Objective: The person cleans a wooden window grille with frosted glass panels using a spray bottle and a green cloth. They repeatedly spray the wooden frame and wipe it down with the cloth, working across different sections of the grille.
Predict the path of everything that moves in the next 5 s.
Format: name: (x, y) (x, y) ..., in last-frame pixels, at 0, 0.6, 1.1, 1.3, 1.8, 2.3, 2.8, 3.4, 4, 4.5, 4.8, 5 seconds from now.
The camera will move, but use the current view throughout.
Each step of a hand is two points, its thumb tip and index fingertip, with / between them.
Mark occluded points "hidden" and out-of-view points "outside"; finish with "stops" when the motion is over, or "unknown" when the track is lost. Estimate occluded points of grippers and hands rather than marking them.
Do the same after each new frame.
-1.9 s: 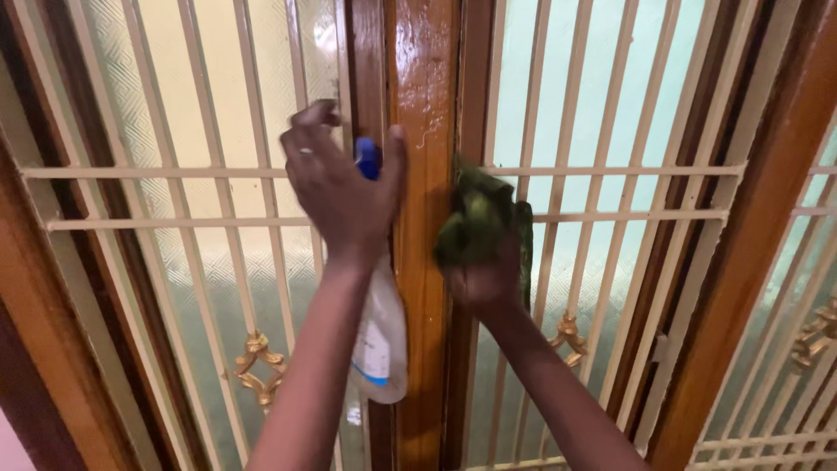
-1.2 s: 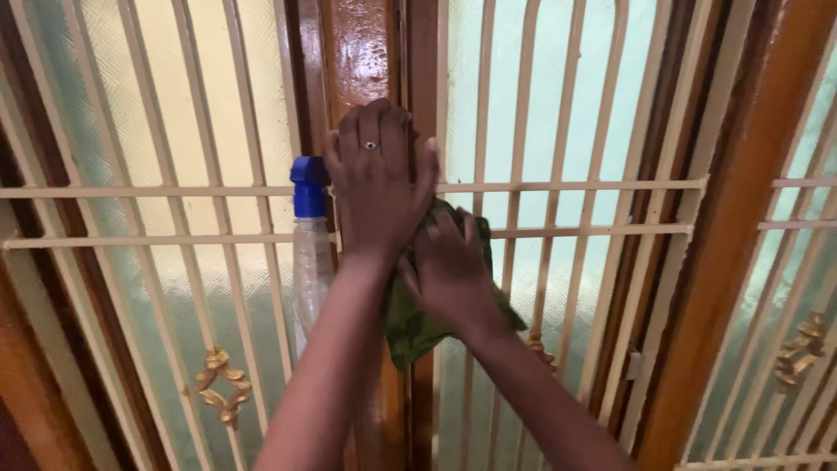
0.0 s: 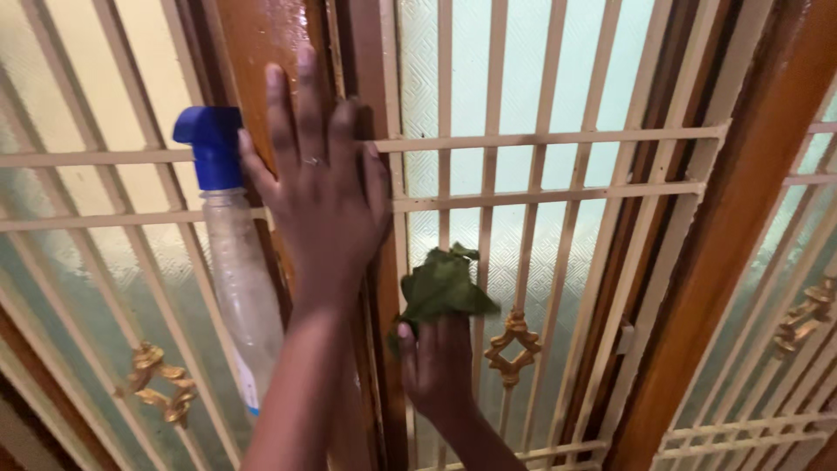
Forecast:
green cloth: (442, 290) (457, 384) (486, 230) (492, 180) (497, 296) (457, 298) (538, 98) (547, 98) (566, 54) outside (581, 30) (570, 96)
left hand: (365, 142)/(351, 103) (368, 152)/(356, 111) (367, 149)/(355, 112) (373, 147)/(354, 104) (368, 150)/(355, 109) (368, 142)/(350, 105) (370, 149)/(349, 110) (397, 180)/(368, 142) (385, 122)/(370, 100) (391, 122)/(379, 112) (388, 123)/(373, 95) (386, 137)/(376, 124)
right hand: (405, 326)/(413, 314) (434, 319)/(449, 297) (454, 287)/(460, 260) (454, 227)/(456, 212) (455, 304)/(456, 294) (450, 346)/(454, 303) (453, 132)/(529, 39) (494, 145)/(503, 87) (523, 117)/(511, 92) outside (533, 5)/outside (536, 128)/(562, 90)

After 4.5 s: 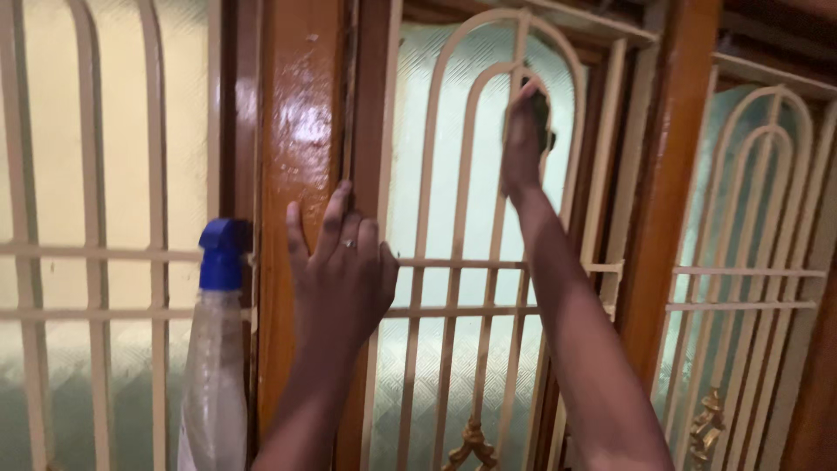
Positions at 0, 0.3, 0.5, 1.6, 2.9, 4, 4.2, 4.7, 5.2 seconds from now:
green cloth: (536, 120) (519, 184) (513, 228) (498, 247) (448, 252) (406, 292) (427, 297) (540, 290) (618, 306)
left hand: (379, 239)/(369, 230) (377, 240)/(366, 217) (373, 251)/(364, 239) (383, 269)/(368, 256) (369, 279)/(363, 269) (385, 292)/(368, 251) (360, 289)/(366, 252) (360, 296)/(367, 251) (375, 297)/(374, 262)
right hand: (530, 90)/(534, 71) (487, 165)/(507, 148) (489, 250)/(507, 222) (473, 277)/(467, 264) (420, 258)/(431, 172) (386, 335)/(370, 299) (435, 338)/(414, 307) (509, 321)/(505, 290) (621, 311)/(631, 295)

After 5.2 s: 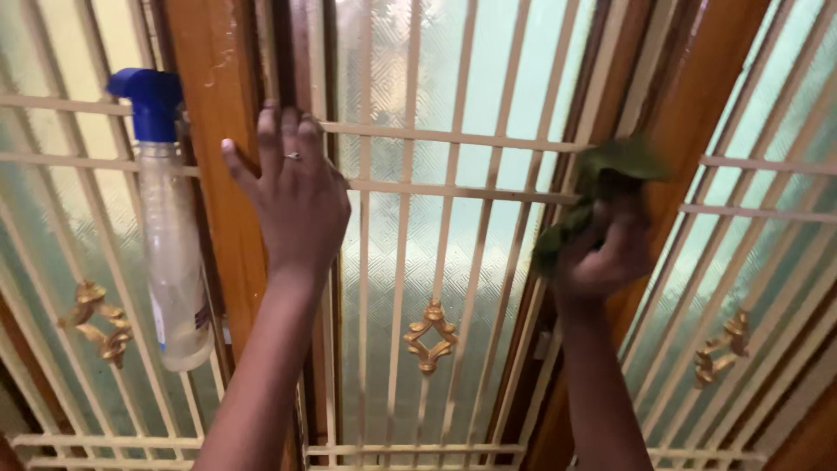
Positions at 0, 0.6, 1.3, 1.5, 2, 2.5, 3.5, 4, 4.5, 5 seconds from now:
green cloth: (599, 199) (582, 180) (447, 259) (451, 312) (418, 241) (374, 352) (395, 336) (410, 291) (333, 458) outside
left hand: (318, 165)/(313, 127) (413, 261)/(380, 230) (369, 297)/(363, 287) (368, 294)/(367, 291) (367, 324)/(370, 284) (331, 393)/(322, 350) (280, 383)/(288, 369) (294, 387)/(298, 373) (300, 461)/(295, 454) (291, 458)/(280, 461)
right hand: (601, 205)/(618, 187) (540, 208)/(553, 188) (406, 271)/(424, 271) (422, 327)/(436, 320) (403, 232)/(439, 219) (339, 359)/(350, 342) (369, 352)/(380, 339) (393, 330)/(409, 302) outside/(309, 457) outside

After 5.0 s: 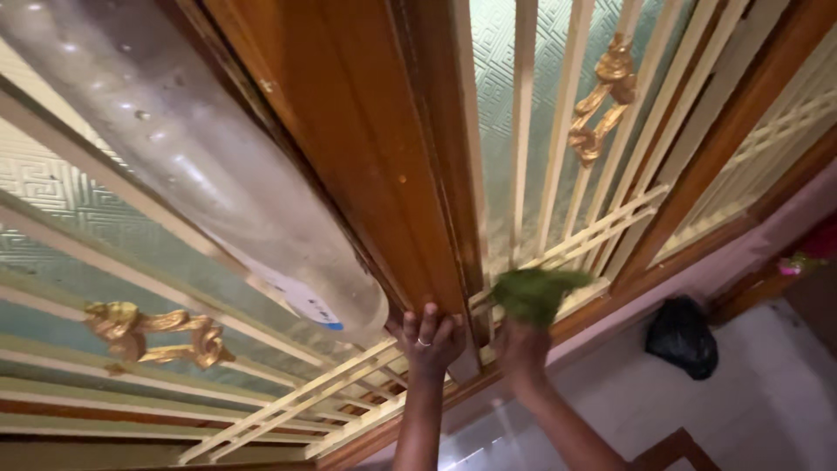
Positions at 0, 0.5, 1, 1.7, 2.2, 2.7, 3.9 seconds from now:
green cloth: (534, 294) (540, 284) (533, 292) (549, 266) (543, 276) (603, 239) (593, 277)
left hand: (457, 313)/(448, 321) (460, 310)/(451, 317) (460, 312)/(451, 316) (462, 312)/(451, 319) (470, 306)/(462, 313) (542, 290)/(534, 285) (543, 270)/(529, 252)
right hand: (507, 321)/(509, 309) (524, 305)/(531, 302) (516, 304)/(532, 288) (546, 273)/(549, 261) (563, 289)/(551, 264) (606, 247)/(611, 224) (590, 268)/(599, 223)

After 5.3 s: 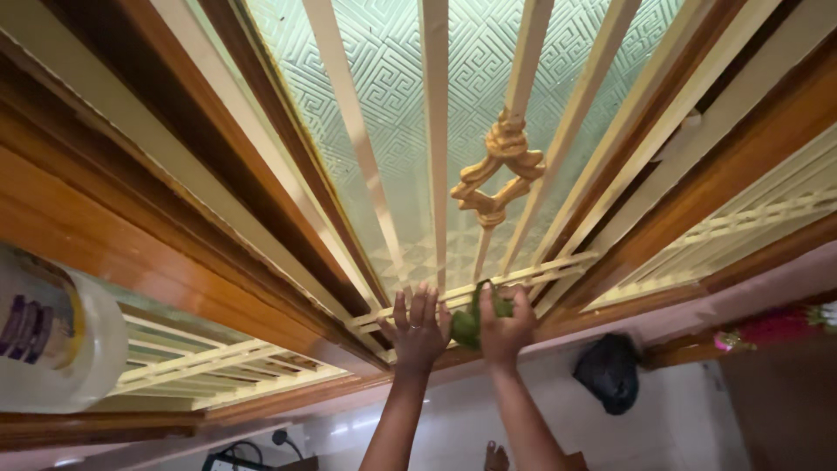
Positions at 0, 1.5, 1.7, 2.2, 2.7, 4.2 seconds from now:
green cloth: (479, 315) (577, 273) (555, 282) (535, 286) (510, 300) (455, 316)
left hand: (442, 303)/(433, 288) (438, 303)/(425, 286) (439, 303)/(427, 286) (444, 324)/(427, 293) (398, 391)/(390, 378) (363, 394)/(367, 382)
right hand: (486, 288)/(500, 304) (569, 285)/(581, 267) (544, 299)/(560, 277) (508, 304)/(530, 286) (500, 310)/(513, 294) (464, 330)/(474, 297)

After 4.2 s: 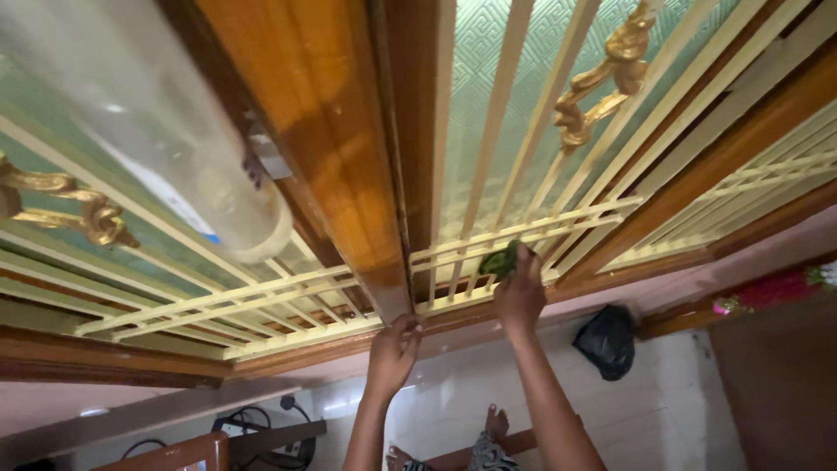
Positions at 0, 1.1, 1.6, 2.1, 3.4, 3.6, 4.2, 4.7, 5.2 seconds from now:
green cloth: (502, 260) (481, 271) (469, 269) (440, 261) (505, 244) (463, 157) (449, 156) outside outside
left hand: (419, 329)/(421, 319) (426, 323)/(424, 316) (370, 347)/(371, 339) (380, 337)/(385, 328) (381, 316)/(386, 300) (400, 281)/(399, 256) (406, 190)/(379, 158) (405, 190)/(375, 159) (402, 190)/(371, 165)
right hand: (510, 275)/(523, 241) (479, 286)/(491, 256) (471, 289)/(486, 256) (408, 283)/(432, 263) (493, 266)/(506, 250) (431, 203)/(440, 180) (420, 180)/(468, 150) outside outside

